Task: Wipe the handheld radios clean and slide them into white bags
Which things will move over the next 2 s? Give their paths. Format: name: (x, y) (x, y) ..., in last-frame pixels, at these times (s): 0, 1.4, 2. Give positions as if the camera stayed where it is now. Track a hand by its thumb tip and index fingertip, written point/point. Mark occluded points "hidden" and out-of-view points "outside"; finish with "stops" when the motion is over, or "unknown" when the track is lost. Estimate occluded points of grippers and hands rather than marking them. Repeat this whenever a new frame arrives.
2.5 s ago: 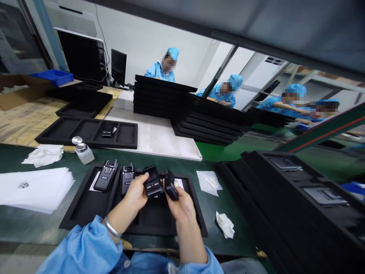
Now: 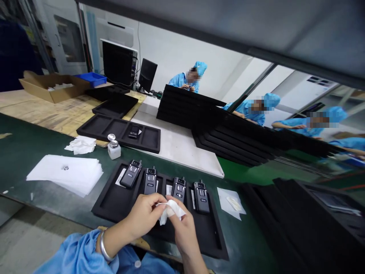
white wiping cloth: (171, 211) (118, 189) (235, 229)
left hand: (165, 205)/(167, 207) (127, 196)/(129, 183) (127, 201)/(130, 194)
right hand: (167, 209)/(167, 198) (133, 204)/(126, 194) (239, 237)/(245, 241)

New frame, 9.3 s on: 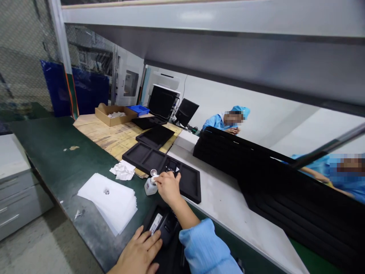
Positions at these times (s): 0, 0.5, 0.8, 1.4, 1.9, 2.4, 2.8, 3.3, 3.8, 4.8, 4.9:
black handheld radio: (169, 227) (169, 233) (169, 238) (162, 255) (168, 249) (177, 220) (172, 227) stops
black handheld radio: (193, 247) (193, 247) (193, 247) (193, 247) (193, 247) (193, 247) (209, 256) outside outside (201, 250) (201, 250)
white wiping cloth: (155, 180) (215, 230) (225, 247) (174, 245) (187, 231) outside outside outside outside outside outside
left hand: (154, 263)/(164, 243) (179, 225)/(179, 197) (171, 245)/(173, 210) (167, 261)/(167, 222) (167, 257)/(168, 220) (182, 222)/(180, 196) (208, 256)/(205, 217) outside/(202, 251) outside/(209, 255) outside/(262, 270) outside
right hand: (157, 181)/(152, 182) (220, 230)/(212, 226) (232, 258)/(220, 246) (190, 248)/(175, 242) (193, 237)/(178, 233) outside outside outside outside outside outside

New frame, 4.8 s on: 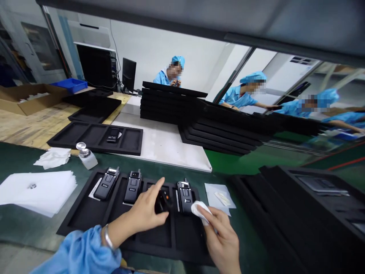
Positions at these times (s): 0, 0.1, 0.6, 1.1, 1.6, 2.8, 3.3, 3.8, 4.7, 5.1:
black handheld radio: (163, 201) (159, 213) (152, 222) (153, 209) (156, 197) stops
black handheld radio: (185, 197) (185, 197) (185, 197) (185, 197) (187, 200) (190, 225) (194, 196) (189, 195) stops
white wiping cloth: (200, 211) (184, 204) (158, 211) (196, 198) (229, 242) (202, 214) (228, 232) (176, 207) (112, 176) (107, 170)
left hand: (163, 209)/(162, 178) (157, 221)/(157, 187) (152, 227)/(152, 195) (156, 210)/(154, 180) (197, 196)/(187, 169) (185, 234)/(194, 199) (199, 207)/(189, 175) (112, 218)/(114, 197) (111, 220)/(113, 200) (108, 219)/(112, 198)
right hand: (205, 217)/(194, 207) (191, 213)/(179, 207) (171, 208)/(158, 210) (202, 204)/(190, 199) (236, 252)/(229, 239) (214, 216)/(196, 213) (234, 241)/(225, 227) unknown

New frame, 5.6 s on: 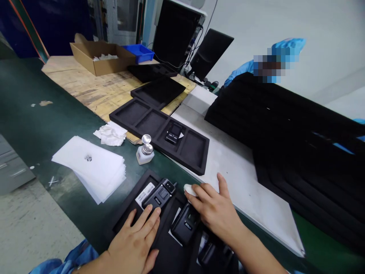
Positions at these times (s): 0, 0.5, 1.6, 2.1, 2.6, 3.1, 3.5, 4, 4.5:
white wiping cloth: (190, 190) (191, 193) (200, 208) (199, 205) (203, 210) (211, 220) (210, 218) (255, 256) (236, 236)
left hand: (150, 246)/(161, 220) (151, 245)/(161, 220) outside/(192, 252) (172, 269)/(190, 254) (170, 263)/(189, 251) (170, 262)/(188, 251) (173, 262)/(190, 252) outside outside
right hand: (193, 199)/(183, 195) (198, 193)/(183, 191) (211, 214)/(196, 211) (210, 215)/(195, 205) (214, 219)/(198, 208) (218, 222)/(202, 210) (218, 222)/(203, 212) (267, 266)/(248, 250) (252, 256)/(233, 242)

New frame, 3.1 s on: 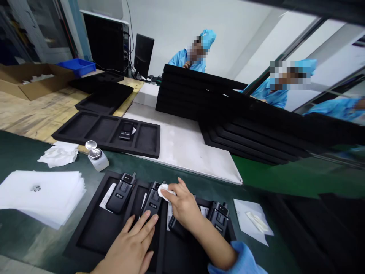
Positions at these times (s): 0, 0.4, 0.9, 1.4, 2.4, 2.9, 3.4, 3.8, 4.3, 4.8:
white wiping cloth: (164, 191) (164, 190) (198, 201) (186, 194) (199, 203) (227, 206) (217, 199) (221, 199) (213, 195) (257, 239)
left hand: (143, 244)/(156, 227) (144, 243)/(156, 226) (169, 261)/(182, 240) (172, 255)/(188, 234) (175, 245)/(197, 237) outside/(228, 249) (213, 266)/(228, 246) (222, 271)/(230, 247) (220, 268)/(230, 246) outside/(225, 249)
right hand: (170, 190)/(157, 187) (170, 190)/(158, 188) (206, 204)/(194, 200) (198, 203)/(185, 200) (206, 206)/(195, 203) (238, 212)/(221, 206) (231, 208)/(216, 205) (233, 206)/(218, 204) (225, 203)/(211, 199) (266, 249)/(250, 234)

